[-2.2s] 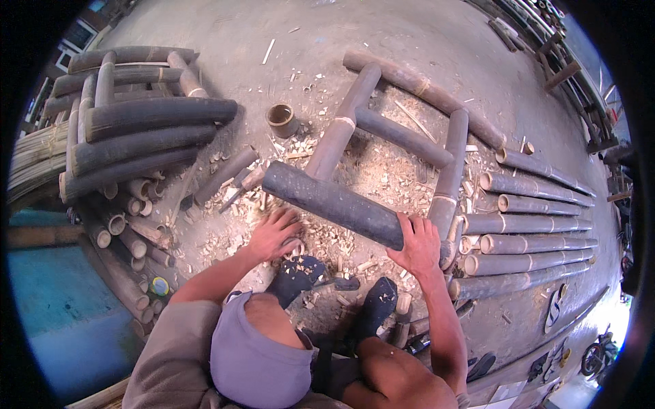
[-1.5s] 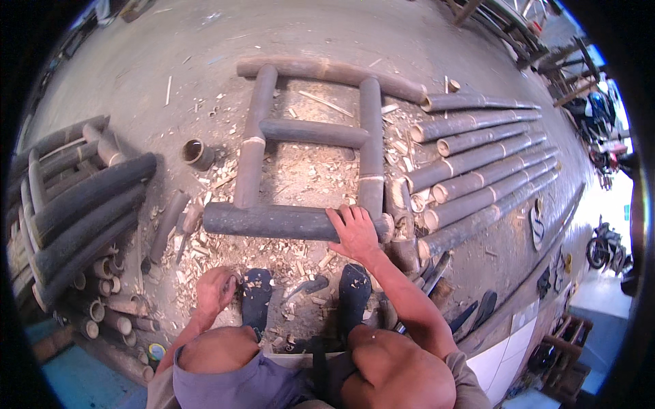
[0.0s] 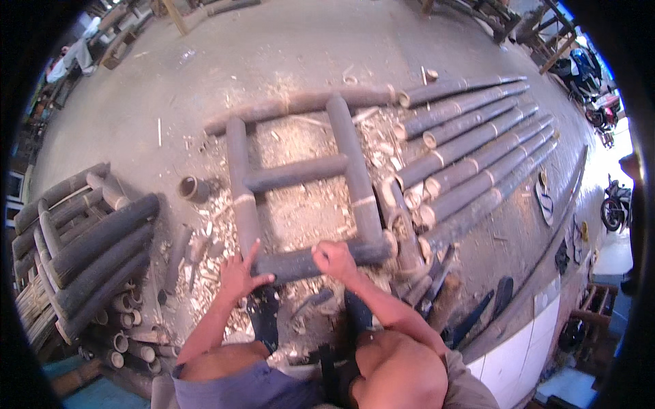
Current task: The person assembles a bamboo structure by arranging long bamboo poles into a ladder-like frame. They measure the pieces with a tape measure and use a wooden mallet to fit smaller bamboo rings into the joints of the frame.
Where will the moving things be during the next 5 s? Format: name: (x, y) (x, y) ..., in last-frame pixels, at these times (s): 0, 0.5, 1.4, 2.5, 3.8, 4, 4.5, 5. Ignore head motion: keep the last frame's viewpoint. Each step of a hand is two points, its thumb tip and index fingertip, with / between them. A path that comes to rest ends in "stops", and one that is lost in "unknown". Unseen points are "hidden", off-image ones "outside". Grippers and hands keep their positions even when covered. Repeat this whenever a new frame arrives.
green and black tape measure: (411, 318) (411, 318) (457, 335) (338, 296) (323, 315) (328, 313) (344, 281) (352, 263)
left hand: (273, 280)/(256, 242) (265, 282)/(253, 242) (279, 287)/(277, 256) (277, 278)/(280, 270) (255, 278)/(255, 266) (240, 273)/(239, 263) (214, 265)/(215, 261) (218, 266)/(219, 265)
right hand: (313, 247)/(321, 252) (360, 265)/(364, 265) (464, 327)/(464, 331) (373, 279)/(364, 282) (344, 327)/(337, 316) (346, 327)/(337, 311) (367, 291)/(352, 264) (371, 274)/(351, 249)

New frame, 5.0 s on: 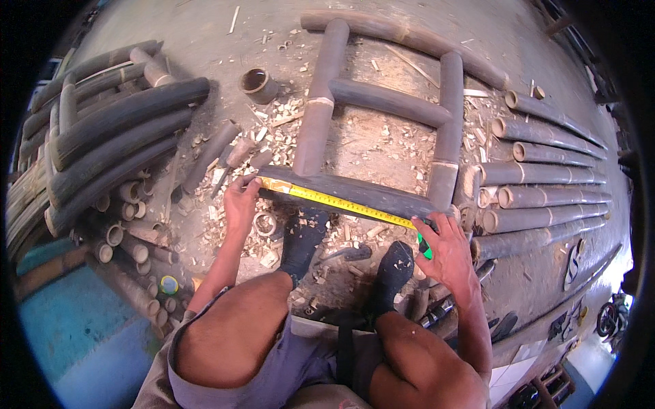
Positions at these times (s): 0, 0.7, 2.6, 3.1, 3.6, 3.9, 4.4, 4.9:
green and black tape measure: (426, 241) (451, 223) (418, 252) (421, 248) (422, 248) (422, 248) (420, 249) (423, 232)
wooden-handled knife: (419, 302) (419, 302) (419, 302) (429, 302) (414, 254) (411, 234) (408, 232) (437, 216)
left hand: (257, 180)/(257, 178) (254, 177)/(251, 177) (397, 212)/(395, 188) (398, 210)/(397, 186) (398, 210)/(397, 187) (397, 212)/(397, 186) (397, 212)/(396, 186) (400, 213)/(401, 183)
right hand: (423, 255)/(417, 220) (444, 249)/(434, 216) (413, 286)/(433, 268) (427, 291)/(430, 282) (398, 257)/(409, 239) (399, 242)/(400, 240) (393, 241)/(396, 241) (416, 226)/(437, 215)

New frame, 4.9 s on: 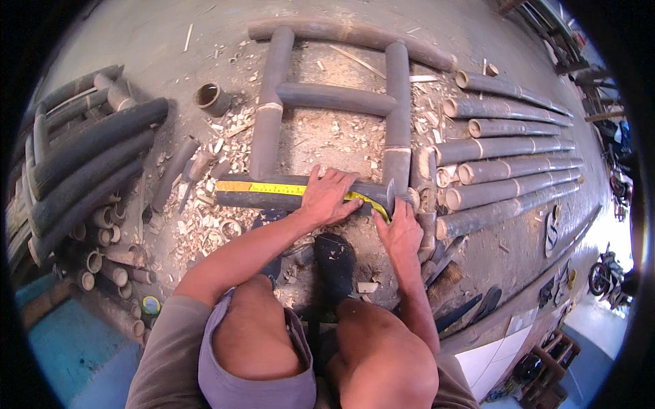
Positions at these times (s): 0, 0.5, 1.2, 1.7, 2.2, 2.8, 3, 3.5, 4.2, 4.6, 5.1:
green and black tape measure: (385, 219) (383, 232) (383, 234) (376, 234) (375, 235) (375, 234) (374, 234) (374, 234) (373, 235) (366, 236) (359, 235)
wooden-handled knife: (392, 199) (378, 192) (378, 193) (381, 194) (382, 192) (382, 193) (382, 193) (382, 194) (381, 193) (380, 201) (491, 245)
left hand: (359, 203)/(356, 174) (355, 202)/(357, 171) (287, 193)/(288, 180) (290, 194)/(286, 182) (291, 196)/(286, 182) (286, 196)/(284, 174) (278, 194)/(277, 168) (269, 194)/(275, 166) (271, 194)/(272, 169) (274, 193)/(276, 168) (279, 191)/(280, 165)
right hand: (377, 214)/(397, 200) (372, 200)/(385, 197) (373, 200)/(385, 197) (374, 200)/(386, 195) (374, 200)/(386, 194) (374, 200)/(386, 196) (374, 201)/(386, 194) (374, 200)/(387, 197) (375, 200)/(388, 198) (368, 208)/(384, 204) (466, 247)/(468, 246)

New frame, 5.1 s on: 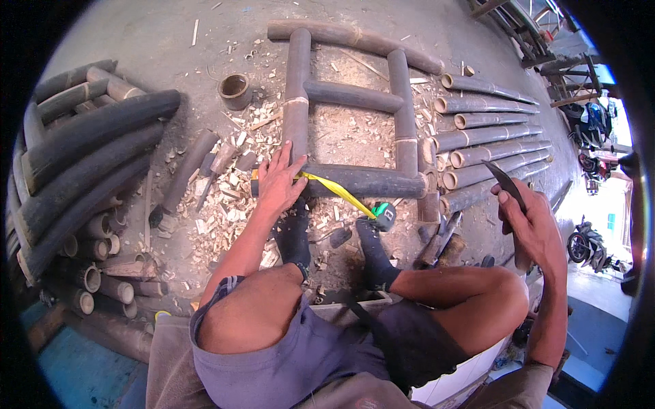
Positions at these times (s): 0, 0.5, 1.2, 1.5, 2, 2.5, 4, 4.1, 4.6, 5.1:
wooden-handled knife: (510, 192) (318, 196) (314, 197) (311, 203) (353, 231) (353, 245) (313, 194) (314, 202) (317, 196) (331, 247)
right hand: (494, 196)/(490, 200) (313, 201)/(316, 206) (309, 203)/(313, 209) (308, 213)/(314, 219) (345, 232)/(359, 225) (346, 252)/(362, 225) (309, 205)/(314, 212) (310, 214)/(317, 220) (312, 204)/(317, 212) (326, 248)/(335, 246)

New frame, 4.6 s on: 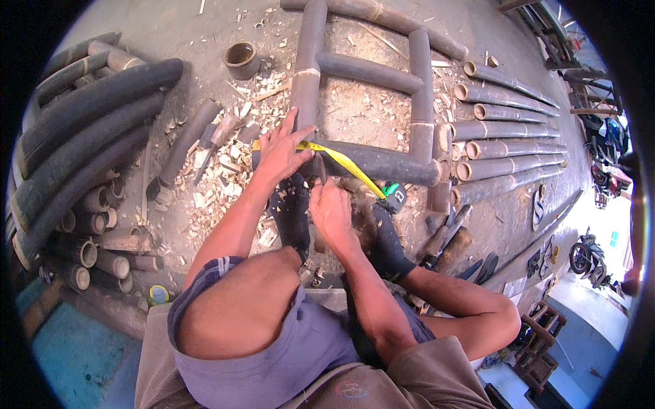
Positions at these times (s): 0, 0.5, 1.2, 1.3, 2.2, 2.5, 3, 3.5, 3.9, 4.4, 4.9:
green and black tape measure: (393, 196) (396, 196) (405, 203) (406, 208) (338, 216) (369, 209) (389, 220) (379, 241) (389, 247) stops
wooden-handled knife: (322, 174) (333, 228) (342, 240) stops
left hand: (310, 156)/(312, 129) (306, 154)/(309, 130) (291, 144)/(289, 135) (287, 134)/(284, 124) (343, 177)/(319, 100) (448, 164)/(409, 148) (400, 158)/(383, 151) (338, 177)/(350, 138) (370, 171)/(354, 144) (368, 169)/(358, 145) (356, 172)/(351, 148)
right hand: (317, 183)/(321, 191) (328, 229)/(338, 228) (395, 191)/(404, 183) (406, 180)/(407, 179) (339, 177)/(319, 189) (377, 177)/(350, 187) (396, 206)/(382, 210) (386, 229)/(384, 236) (390, 235)/(396, 235) (396, 230)/(399, 235) (386, 230)/(394, 235)

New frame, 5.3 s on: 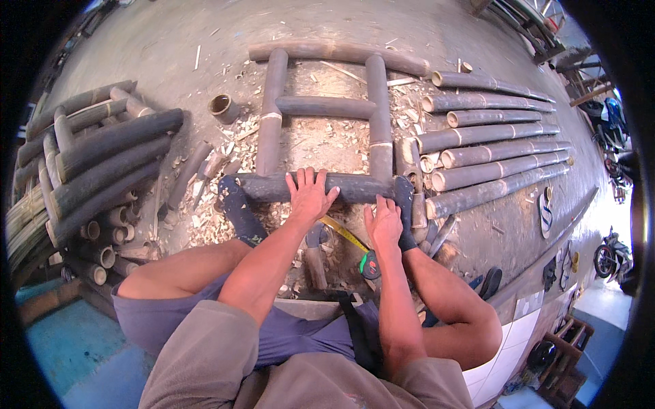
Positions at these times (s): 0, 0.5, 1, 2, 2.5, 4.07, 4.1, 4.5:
left hand: (336, 191)/(322, 170) (331, 189)/(324, 170) (322, 198)/(316, 175) (314, 207)/(304, 178) (316, 211)/(319, 175) (303, 213)/(305, 175) (304, 213)/(305, 175) (358, 188)/(347, 159)
right hand: (365, 208)/(377, 199) (341, 192)/(376, 176) (339, 190)/(373, 176) (340, 194)/(372, 176) (357, 211)/(369, 181) (441, 193)/(460, 212) (439, 193)/(458, 213) (458, 201)/(446, 189)

